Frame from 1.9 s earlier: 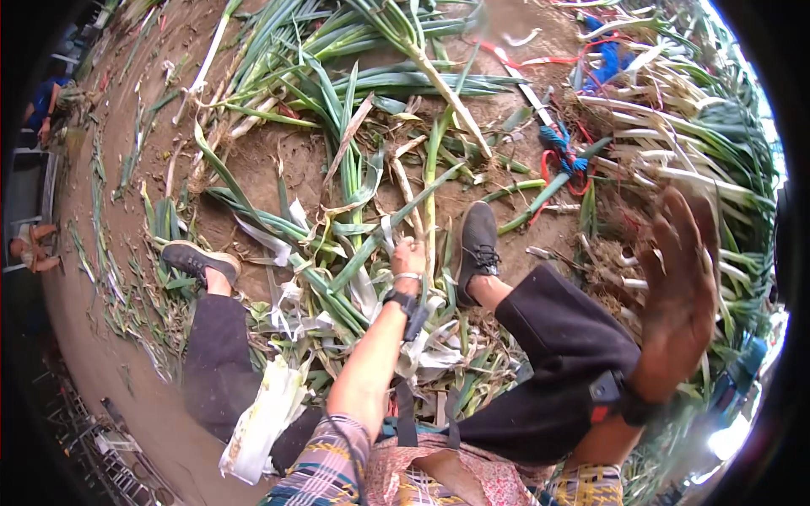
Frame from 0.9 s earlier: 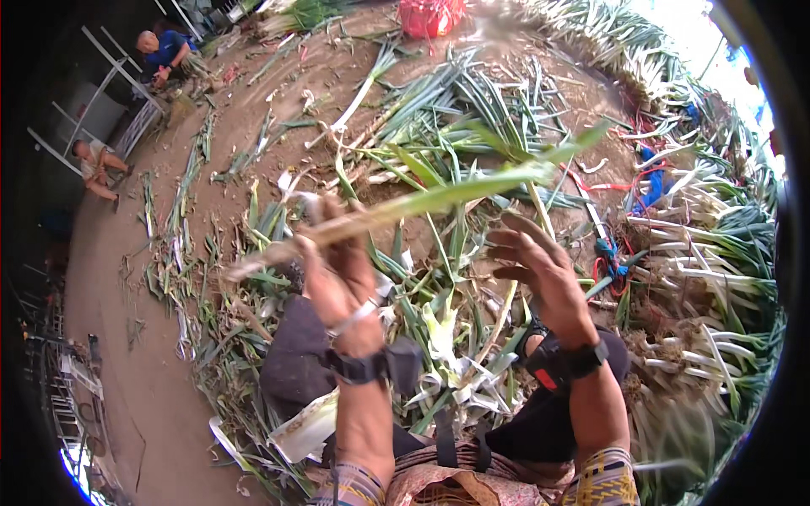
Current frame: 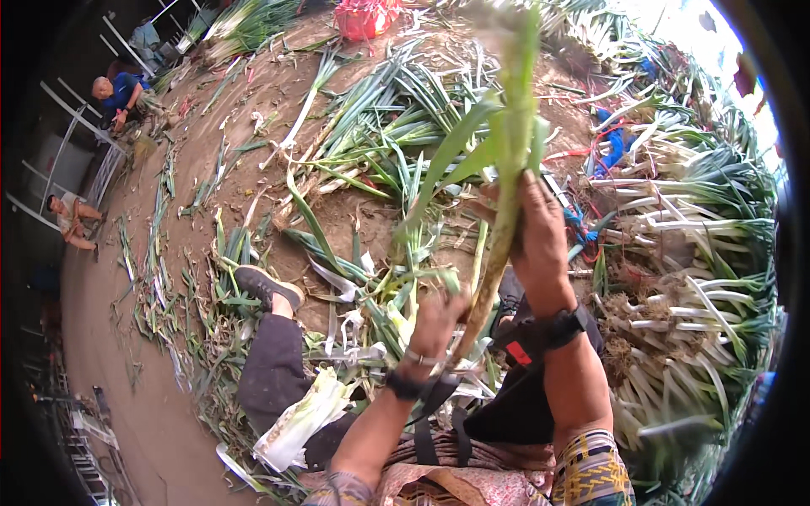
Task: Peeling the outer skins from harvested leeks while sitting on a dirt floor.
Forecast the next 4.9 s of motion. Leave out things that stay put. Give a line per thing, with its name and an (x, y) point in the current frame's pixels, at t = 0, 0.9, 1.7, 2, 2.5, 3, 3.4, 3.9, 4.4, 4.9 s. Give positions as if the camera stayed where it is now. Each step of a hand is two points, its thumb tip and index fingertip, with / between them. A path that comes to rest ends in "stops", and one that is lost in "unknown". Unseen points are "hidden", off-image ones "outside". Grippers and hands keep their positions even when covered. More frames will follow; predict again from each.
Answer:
leek with short pale green top: (508, 209) (456, 191) (444, 225) (415, 202) (439, 209) (460, 216) (459, 208) (463, 206) (345, 192) (444, 222)
left hand: (465, 304)/(465, 303) (463, 304)/(457, 287) (432, 328)/(414, 299) (423, 305)/(411, 273) (417, 310)/(432, 328) (423, 339)/(433, 356) (426, 333)/(440, 351) (424, 340)/(460, 341) (352, 304)/(375, 323) (404, 293)/(413, 290)
right hand: (529, 176)/(502, 176) (488, 190)/(484, 199) (457, 215)/(469, 223) (403, 324)/(416, 318) (468, 212)/(459, 200) (475, 203)/(448, 199) (479, 209)/(456, 192) (466, 233)/(452, 215) (473, 277)/(469, 262) (460, 200)/(450, 192)

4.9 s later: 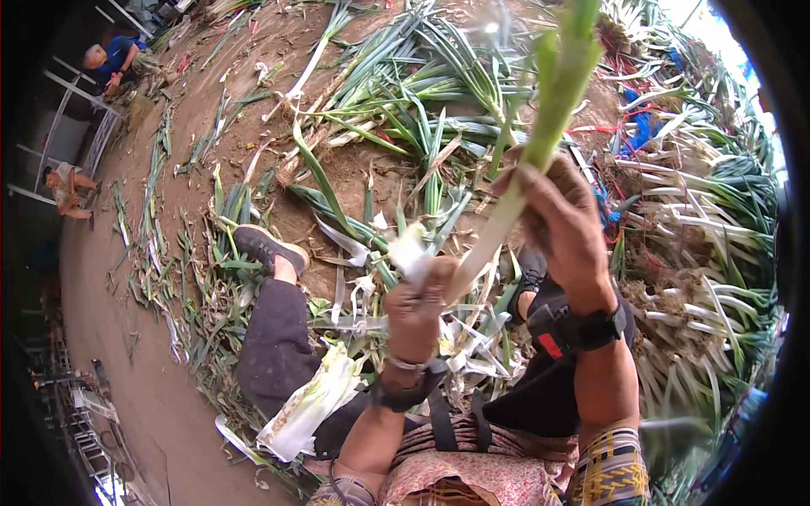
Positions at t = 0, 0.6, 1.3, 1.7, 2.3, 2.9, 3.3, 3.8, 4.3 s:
leek with short pale green top: (519, 190) (559, 205) (541, 236) (591, 219) (613, 382) (761, 294) (740, 254) hidden hidden
leek with long green leaves: (432, 187) (432, 187) (432, 187) (432, 187) (432, 187) (432, 187) (432, 187) (432, 187) (433, 230)
left hand: (445, 269)/(451, 265) (370, 288)/(369, 271) (255, 308)/(260, 318) (337, 298)/(333, 278) (427, 453)/(439, 432) (448, 387)/(441, 357) (461, 341)/(455, 319) (437, 244)/(420, 223) (440, 321)/(430, 325)
right hand: (534, 165)/(516, 153) (660, 177)/(647, 164) (644, 188)/(629, 185) (692, 207)/(683, 201) (694, 258)/(695, 236) unknown

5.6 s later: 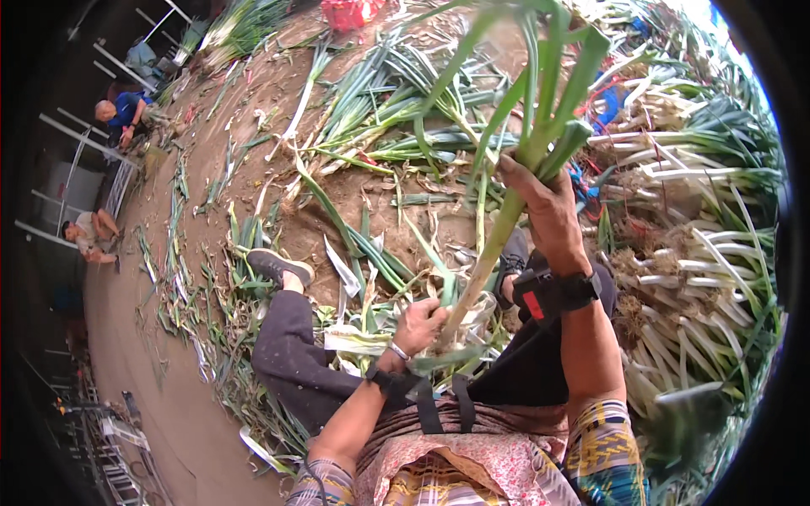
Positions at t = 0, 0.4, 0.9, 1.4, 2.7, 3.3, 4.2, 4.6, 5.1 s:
leek with long green leaves: (513, 205) (500, 203) (509, 204) (500, 209) (471, 168) (454, 183) (449, 176) (452, 174) (441, 176)
left hand: (443, 302)/(440, 307) (482, 239)/(477, 222) (425, 309)/(428, 296) (440, 286)/(429, 263) (436, 269)/(432, 250) (425, 273)/(419, 254) (431, 277)/(445, 278) (434, 289)/(459, 287) (437, 293)/(464, 285)
right hand: (506, 164)/(502, 164) (493, 161)/(494, 166) (534, 138)/(529, 150) (517, 136)/(509, 142) (464, 192)/(469, 186) (469, 167)/(489, 181) (481, 154)/(470, 151) (475, 156)/(465, 149) (461, 168)/(459, 151)

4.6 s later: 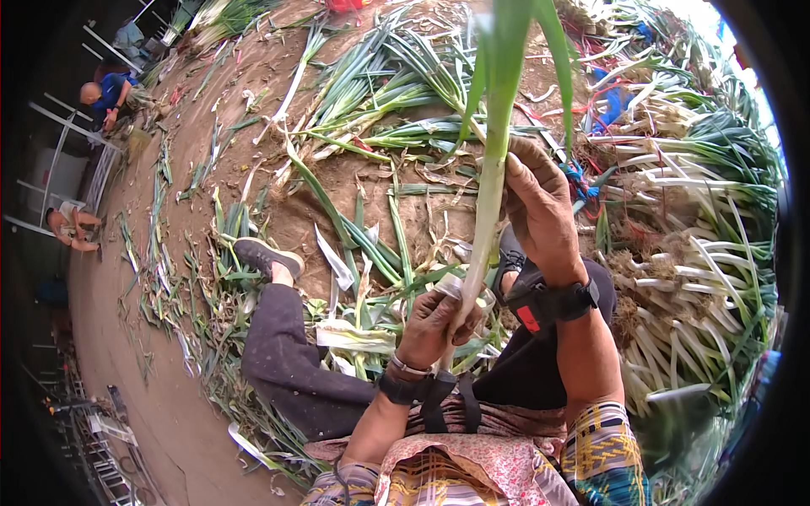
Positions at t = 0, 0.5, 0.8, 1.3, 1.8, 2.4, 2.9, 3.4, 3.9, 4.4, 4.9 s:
leek with long green leaves: (492, 177) (483, 179) (447, 174) (471, 180) (405, 173) (391, 165) (483, 180) (565, 190) (509, 203) (478, 210) (516, 183)
left hand: (450, 295)/(473, 291) (454, 300)/(480, 291) (426, 286)/(454, 284) (453, 296)/(476, 291) (405, 294)/(435, 283) (384, 278)/(406, 262) (445, 275)/(450, 245) (358, 310)/(369, 317) (330, 285)/(334, 279) (462, 257)/(456, 234) (208, 344)/(201, 344)
right hand: (512, 158)/(497, 148) (498, 170)/(494, 150) (507, 179)/(508, 164) (490, 165)/(486, 156) (480, 201)/(486, 197) (445, 263)/(449, 257) (465, 194)/(452, 189) (619, 142)/(606, 141) (606, 159)/(591, 158) (550, 159)/(539, 166) (597, 154)/(582, 153)

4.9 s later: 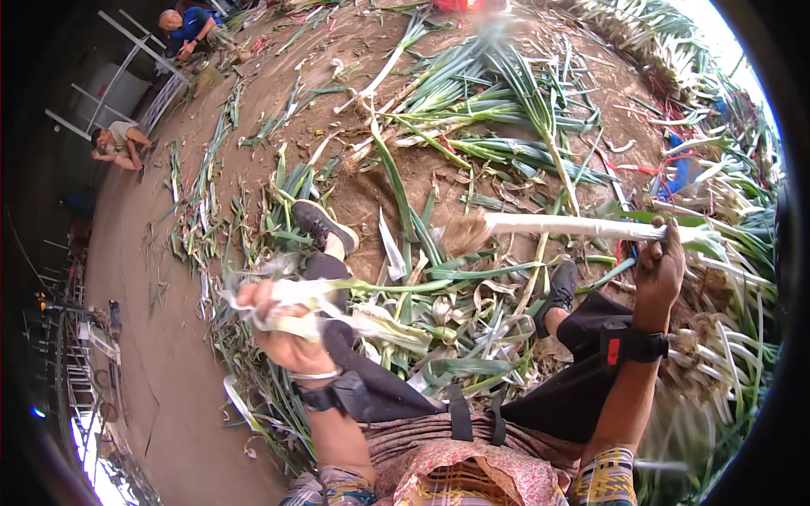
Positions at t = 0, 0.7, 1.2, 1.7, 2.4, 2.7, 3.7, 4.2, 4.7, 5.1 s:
leek with long green leaves: (595, 228) (577, 284) (616, 188) (594, 238) (579, 356) (595, 376) (580, 383) (568, 395) (580, 407) (574, 389)
left hand: (258, 301)/(252, 301) (453, 400)/(469, 364) (386, 388)/(400, 366) (444, 348)/(439, 336) (479, 388)/(484, 363) (486, 408)/(487, 393) (484, 399)/(483, 385) (465, 415)/(478, 401) (420, 398)/(433, 394) (247, 350)/(250, 336)
right hand: (669, 222)/(658, 218) (641, 209)/(630, 197) (662, 206)/(658, 190) (634, 236)/(630, 227) (574, 375)/(566, 347) (613, 371)/(613, 340) (575, 367)/(584, 358) (545, 391)/(561, 380) (580, 395)/(579, 387) (633, 386)/(631, 375)

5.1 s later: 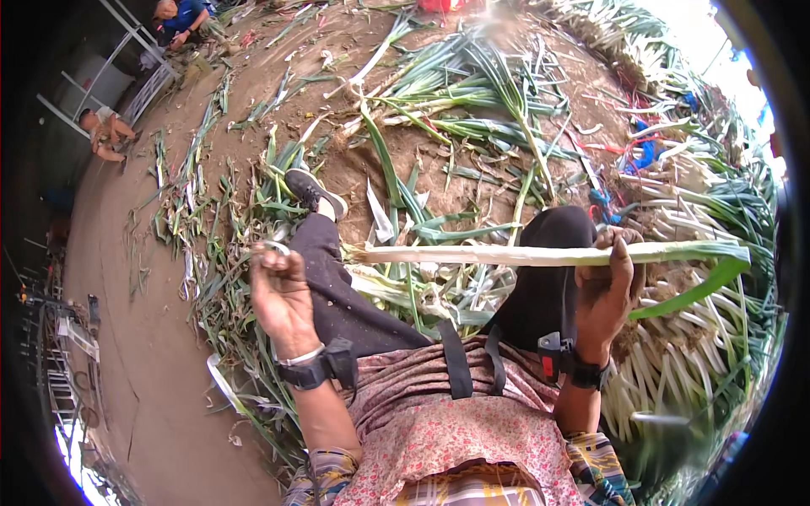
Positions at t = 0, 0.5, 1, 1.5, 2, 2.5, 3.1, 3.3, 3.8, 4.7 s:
leek with long green leaves: (570, 257) (577, 262) (584, 260) (594, 284) (580, 253) (630, 245) (638, 292) (648, 307) (684, 337) (655, 326)
left hand: (262, 257)/(267, 242) (471, 290)/(474, 268) (473, 295)/(475, 283) (485, 293)/(484, 292) (354, 242)/(366, 245) (256, 256)/(267, 246) (497, 273)/(493, 238) (477, 278)/(475, 258) (375, 248)/(384, 249) (554, 344)/(559, 304)
right hand: (619, 242)/(614, 237) (599, 249)/(600, 238) (588, 252)/(590, 234) (609, 273)/(594, 258) (654, 241)/(656, 228) (673, 252)/(677, 239) (708, 317)/(710, 294) (707, 324)/(713, 303) (701, 337)/(711, 328) (697, 319)/(695, 299)

